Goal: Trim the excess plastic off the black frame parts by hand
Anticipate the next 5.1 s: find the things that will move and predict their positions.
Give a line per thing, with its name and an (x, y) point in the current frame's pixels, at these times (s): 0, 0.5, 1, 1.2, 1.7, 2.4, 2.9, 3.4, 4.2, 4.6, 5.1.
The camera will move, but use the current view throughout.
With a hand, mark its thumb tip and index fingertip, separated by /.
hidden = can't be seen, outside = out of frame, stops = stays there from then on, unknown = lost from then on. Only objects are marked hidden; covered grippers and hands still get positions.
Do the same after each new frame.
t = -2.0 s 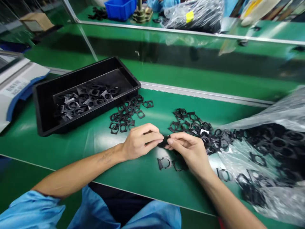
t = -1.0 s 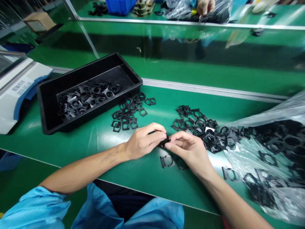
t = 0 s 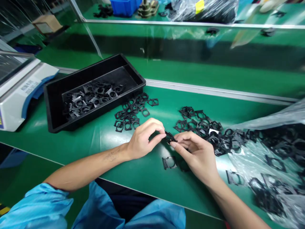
left hand: (166, 133)/(163, 135) (166, 133)/(165, 132) (168, 138)/(168, 139) (165, 134)/(169, 135) (164, 133)/(168, 133) (169, 138)/(168, 135) (168, 136)/(166, 136) (169, 135)/(166, 135) (169, 135)/(165, 136) (170, 138)/(166, 135) (171, 138)/(167, 135)
right hand: (170, 143)/(176, 143) (170, 142)/(176, 142) (171, 140)/(177, 145) (173, 139)/(178, 142) (172, 139)/(172, 135) (173, 139)/(173, 138) (170, 140)/(173, 137) (171, 140)/(174, 137) (171, 141)/(174, 141) (172, 141)/(176, 141) (172, 139)/(176, 141)

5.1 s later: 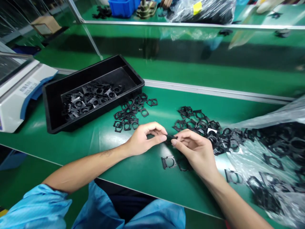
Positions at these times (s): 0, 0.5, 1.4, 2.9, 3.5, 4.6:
left hand: (169, 138)/(166, 135) (168, 137)/(164, 134) (168, 147)/(166, 142) (170, 141)/(163, 133) (170, 137)/(162, 133) (169, 144)/(165, 138)
right hand: (171, 138)/(175, 141) (169, 139)/(171, 137) (169, 140)/(172, 141) (167, 141)/(168, 143) (170, 139)/(171, 144) (170, 137)/(168, 145)

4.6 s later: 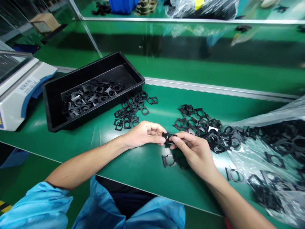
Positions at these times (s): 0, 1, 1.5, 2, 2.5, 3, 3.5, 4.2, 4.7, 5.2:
black plastic frame part: (169, 139) (169, 138) (169, 136) (168, 138) (168, 140) (169, 141) (169, 144) (170, 141) (136, 92) (97, 90)
black plastic frame part: hidden hidden hidden hidden hidden hidden hidden hidden (198, 130) (186, 128)
left hand: (169, 142)/(166, 137) (169, 139)/(166, 134) (167, 136)/(165, 133) (161, 135)/(164, 136) (166, 139)/(169, 140) (166, 140)/(169, 141) (166, 140)/(168, 143) (167, 140)/(169, 140) (131, 93)/(135, 90) (137, 107)/(142, 106)
right hand: (170, 135)/(169, 143) (171, 136)/(170, 142) (170, 136)/(169, 133) (172, 139)/(169, 133) (176, 141)/(169, 139) (175, 142)/(170, 140) (175, 142)/(169, 142) (173, 142)/(172, 142) (190, 126)/(186, 124) (183, 127)/(180, 128)

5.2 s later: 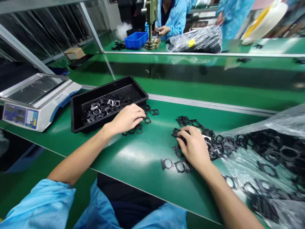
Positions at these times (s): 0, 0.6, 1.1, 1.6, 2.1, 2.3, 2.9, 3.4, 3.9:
black plastic frame part: (182, 136) (174, 149) (167, 144) (167, 145) (167, 138) stops
left hand: (142, 117)/(145, 116) (160, 130)/(161, 125) (163, 145)/(167, 140) (163, 145)/(169, 141) (163, 138)/(166, 132) (163, 140)/(167, 135) (163, 143)/(168, 137) stops
right hand: (179, 135)/(177, 136) (169, 148)/(165, 143) (171, 148)/(167, 141) (167, 150)/(166, 141) (170, 138)/(171, 139) (169, 138)/(170, 139) (169, 138)/(170, 138) (169, 139)/(171, 138) (168, 140)/(169, 138)

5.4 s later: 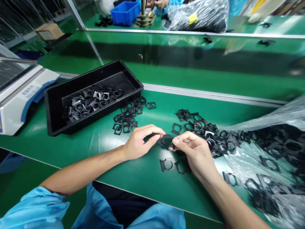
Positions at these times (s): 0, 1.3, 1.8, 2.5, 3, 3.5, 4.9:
left hand: (161, 137)/(165, 137) (163, 139)/(164, 137) (162, 139)/(163, 139) (161, 139)/(166, 140) (164, 145)/(166, 140) (166, 149)/(169, 145) (163, 142)/(167, 141)
right hand: (172, 138)/(176, 143) (171, 141)/(169, 139) (171, 140)/(170, 141) (171, 141)/(173, 146) (175, 141)/(174, 145) (172, 145)/(167, 149) (173, 142)/(169, 142)

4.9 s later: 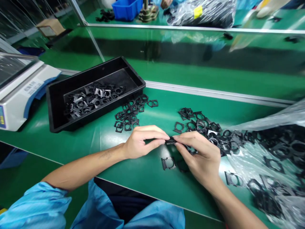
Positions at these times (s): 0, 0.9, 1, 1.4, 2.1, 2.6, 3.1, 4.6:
black plastic frame part: (170, 141) (171, 142) (171, 141) (170, 142) (171, 142) (171, 141) (171, 142) (169, 148)

